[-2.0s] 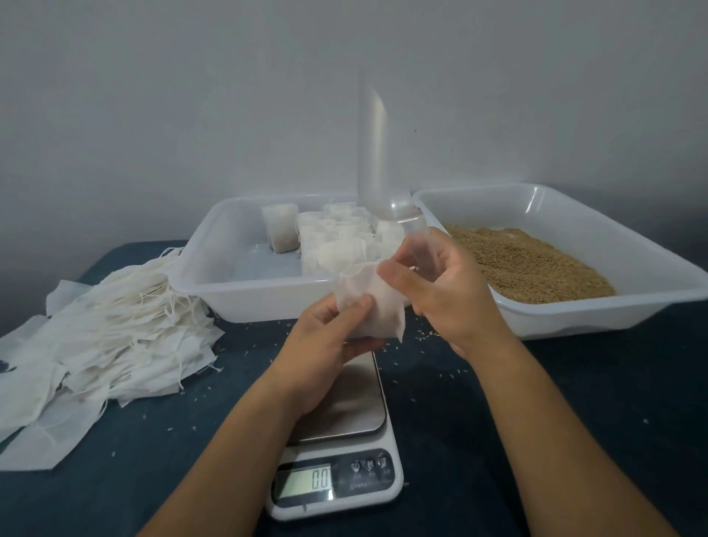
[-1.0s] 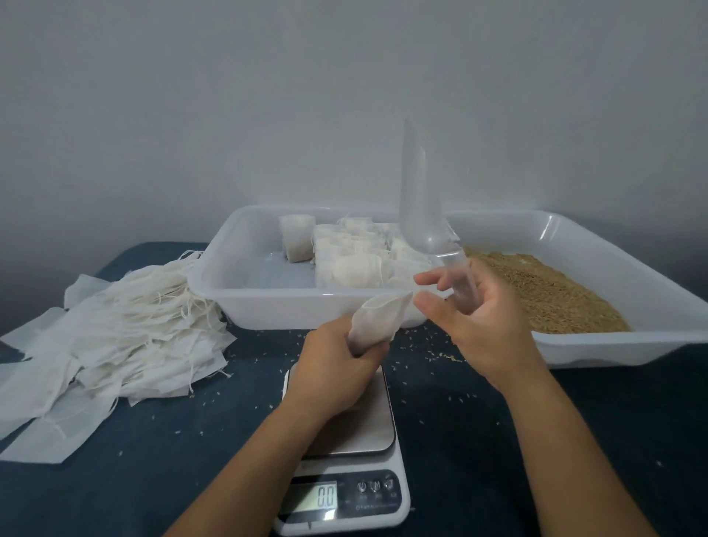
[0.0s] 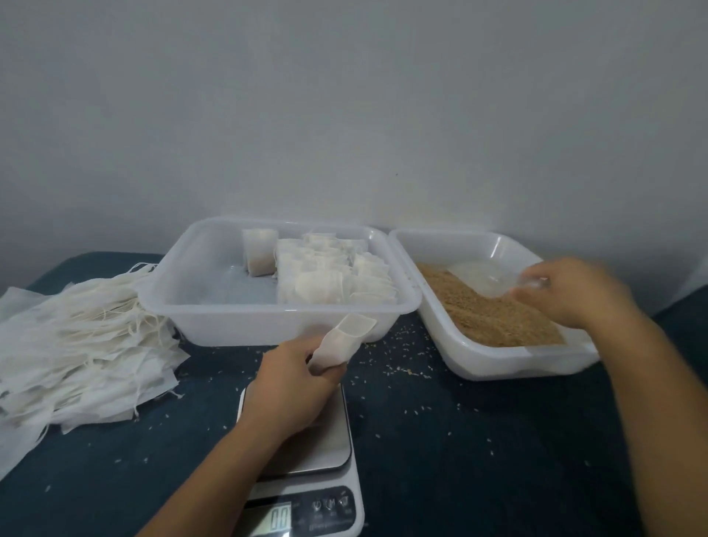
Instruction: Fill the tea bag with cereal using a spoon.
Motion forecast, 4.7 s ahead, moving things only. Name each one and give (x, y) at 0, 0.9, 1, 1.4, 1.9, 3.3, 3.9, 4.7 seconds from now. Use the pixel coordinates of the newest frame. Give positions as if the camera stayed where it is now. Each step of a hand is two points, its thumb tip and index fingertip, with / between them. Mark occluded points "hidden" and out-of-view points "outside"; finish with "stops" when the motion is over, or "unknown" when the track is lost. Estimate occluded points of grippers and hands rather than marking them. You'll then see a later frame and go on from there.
clear plastic scoop: (496, 280) (484, 308) (485, 298) (457, 276) (431, 330) (419, 329) (416, 330) (420, 334)
white drawstring tea bag: (340, 342) (352, 352) (351, 351) (346, 346) (333, 342) stops
left hand: (339, 357)/(337, 358) (351, 365)/(341, 375) (350, 364)/(341, 373) (348, 364)/(352, 360) (329, 356)/(335, 352) (319, 361)/(324, 366) stops
right hand: (505, 289)/(516, 282) (496, 309)/(511, 323) (501, 307)/(513, 323) (469, 296)/(476, 313) (471, 350)/(456, 327) (452, 333)/(459, 323) (449, 329)/(461, 323) (456, 346)/(465, 338)

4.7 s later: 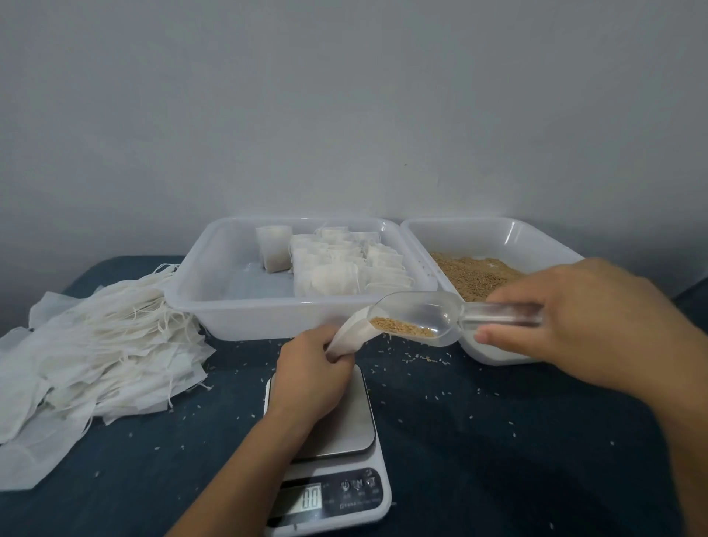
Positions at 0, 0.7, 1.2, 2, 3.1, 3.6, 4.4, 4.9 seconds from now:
clear plastic scoop: (440, 317) (391, 246) (386, 251) (401, 241) hidden (500, 315) stops
white drawstring tea bag: (353, 334) (330, 312) (354, 328) (343, 327) (333, 326) (326, 356) (323, 380) (323, 380)
left hand: (340, 349)/(348, 354) (339, 341)/(336, 346) (372, 353)/(366, 335) (330, 308)/(340, 315) (320, 310)/(327, 318) (315, 338)/(318, 345) (253, 329)/(250, 324) (246, 328)/(246, 326)
right hand: (476, 328)/(484, 321) (419, 278)/(416, 296) (372, 310)/(386, 303) (410, 277)/(422, 271) (452, 269)/(457, 252) (346, 346)/(345, 353) (381, 322)/(380, 335) (372, 333)/(371, 342)

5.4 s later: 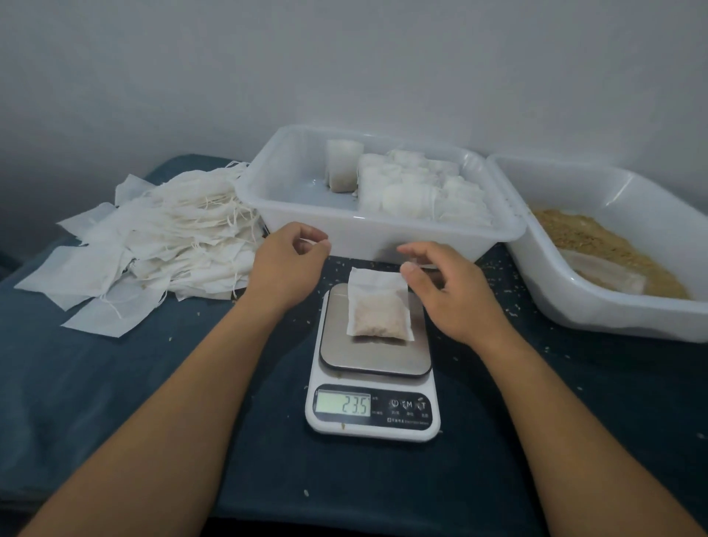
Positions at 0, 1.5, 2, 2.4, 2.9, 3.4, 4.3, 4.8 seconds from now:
clear plastic scoop: (603, 273) (603, 273) (580, 238) (547, 160) (464, 196) (460, 198) (461, 200) (473, 203)
white drawstring tea bag: (379, 306) (378, 261) (374, 256) (355, 242) (353, 248) (359, 255) (360, 255) (358, 246)
left hand: (323, 238)/(325, 237) (394, 284)/(386, 258) (387, 274)/(383, 256) (361, 263)/(346, 263) (355, 263)/(351, 259) (354, 268)/(352, 258) (356, 269)/(354, 258) (365, 263)/(357, 262)
right hand: (405, 268)/(398, 250) (581, 219)/(606, 209) (616, 246)/(631, 268) (587, 185)/(605, 223) (532, 226)/(539, 209) (529, 216)/(558, 213) (534, 216)/(561, 217) (535, 234)/(541, 230)

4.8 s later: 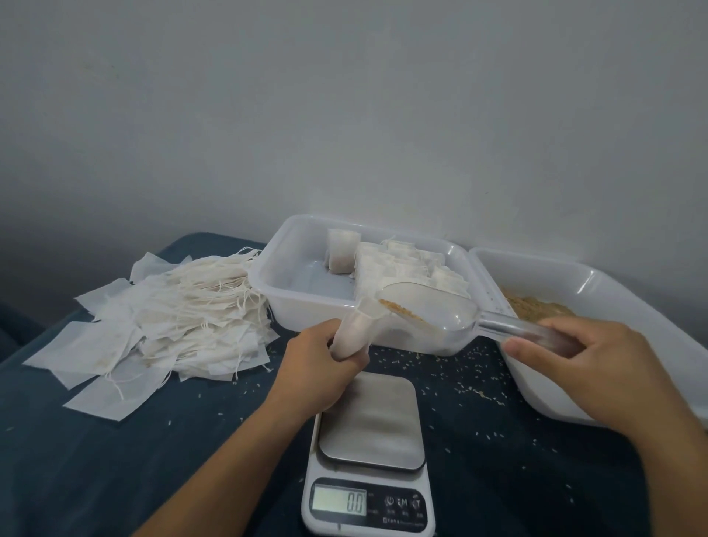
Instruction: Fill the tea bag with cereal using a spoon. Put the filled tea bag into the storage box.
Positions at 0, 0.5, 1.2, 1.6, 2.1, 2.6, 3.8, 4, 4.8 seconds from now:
clear plastic scoop: (459, 317) (561, 295) (566, 367) stops
white drawstring tea bag: (356, 330) (357, 327) (361, 339) (376, 371) (369, 387) (369, 385) (370, 377) (373, 307) (336, 262)
left hand: (364, 351)/(356, 350) (367, 347)/(355, 351) (372, 332)/(379, 342) (400, 368)/(403, 368) (361, 363)/(357, 369) (308, 308)/(306, 313) (333, 308)/(329, 326) (325, 313)/(325, 322) (346, 333)/(341, 332)
right hand: (511, 344)/(517, 337) (589, 318)/(596, 332) (567, 310)/(577, 297) (400, 354)/(397, 361) (389, 374)/(390, 365) (446, 339)/(441, 340) (382, 350)/(386, 355) (382, 288)/(386, 297) (345, 243)/(345, 247)

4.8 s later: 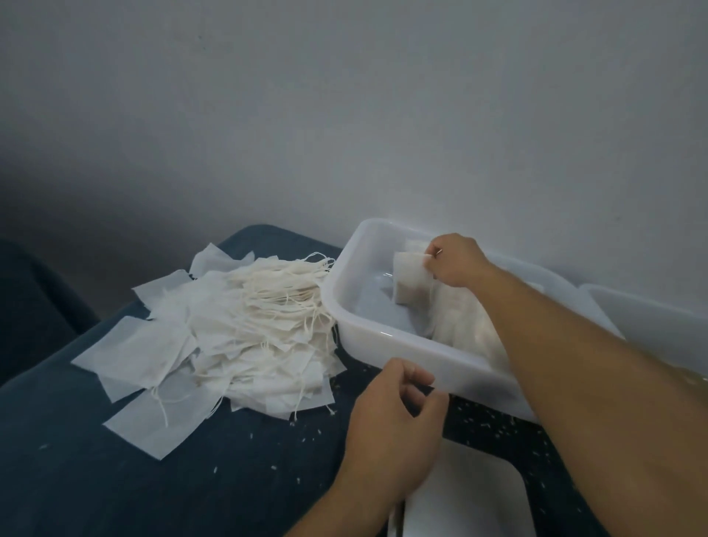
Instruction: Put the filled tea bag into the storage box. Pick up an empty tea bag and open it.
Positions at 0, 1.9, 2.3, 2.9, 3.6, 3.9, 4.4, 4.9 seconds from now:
white drawstring tea bag: hidden (274, 393) (395, 362) (492, 413) (474, 408) (495, 407) (513, 452) (478, 440)
right hand: (428, 259)/(426, 263) (280, 371)/(288, 374) (433, 337)/(426, 358) (544, 397)/(503, 409) (533, 418)/(499, 421) (522, 410)/(530, 441) (512, 413)/(513, 441) (503, 424)/(509, 453)

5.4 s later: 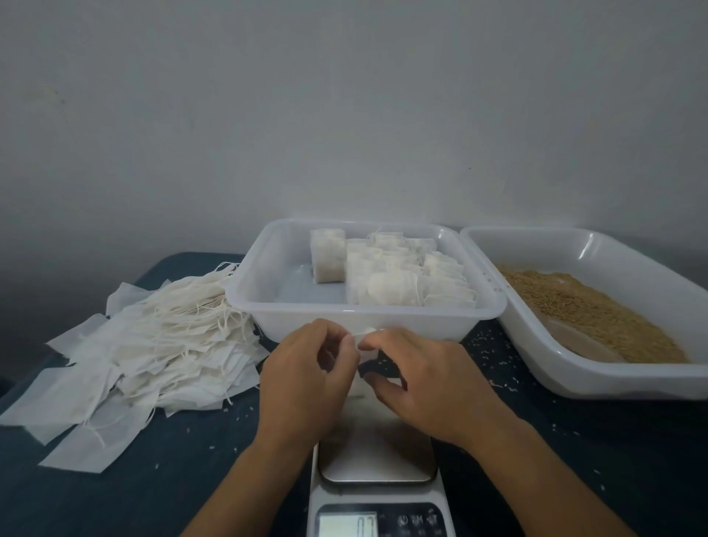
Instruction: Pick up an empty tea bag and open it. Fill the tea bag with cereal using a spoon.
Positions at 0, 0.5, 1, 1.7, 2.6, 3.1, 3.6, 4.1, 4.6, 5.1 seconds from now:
clear plastic scoop: (580, 342) (580, 342) (580, 342) (580, 342) (548, 303) (542, 302) (541, 282) (541, 247) (494, 323) (488, 328)
white drawstring tea bag: (362, 360) (376, 356) (407, 354) (406, 353) (411, 351) (410, 347) (402, 341) (393, 337) (390, 339) (398, 352)
left hand: (349, 337)/(349, 348) (397, 385)/(406, 336) (423, 377)/(444, 351) (437, 378)/(435, 344) (432, 374)/(420, 348) (432, 369)/(429, 340) (433, 362)/(422, 331) (419, 355)/(406, 339) (409, 357)/(394, 341) (414, 366)/(401, 344)
right hand: (366, 375)/(364, 347) (395, 338)/(390, 347) (417, 351)/(425, 369) (526, 253)/(525, 243) (553, 297)/(583, 318) (535, 297)/(569, 317) (563, 287)/(571, 304) (573, 275)/(566, 295) (546, 341)/(530, 325) (539, 338)/(531, 325)

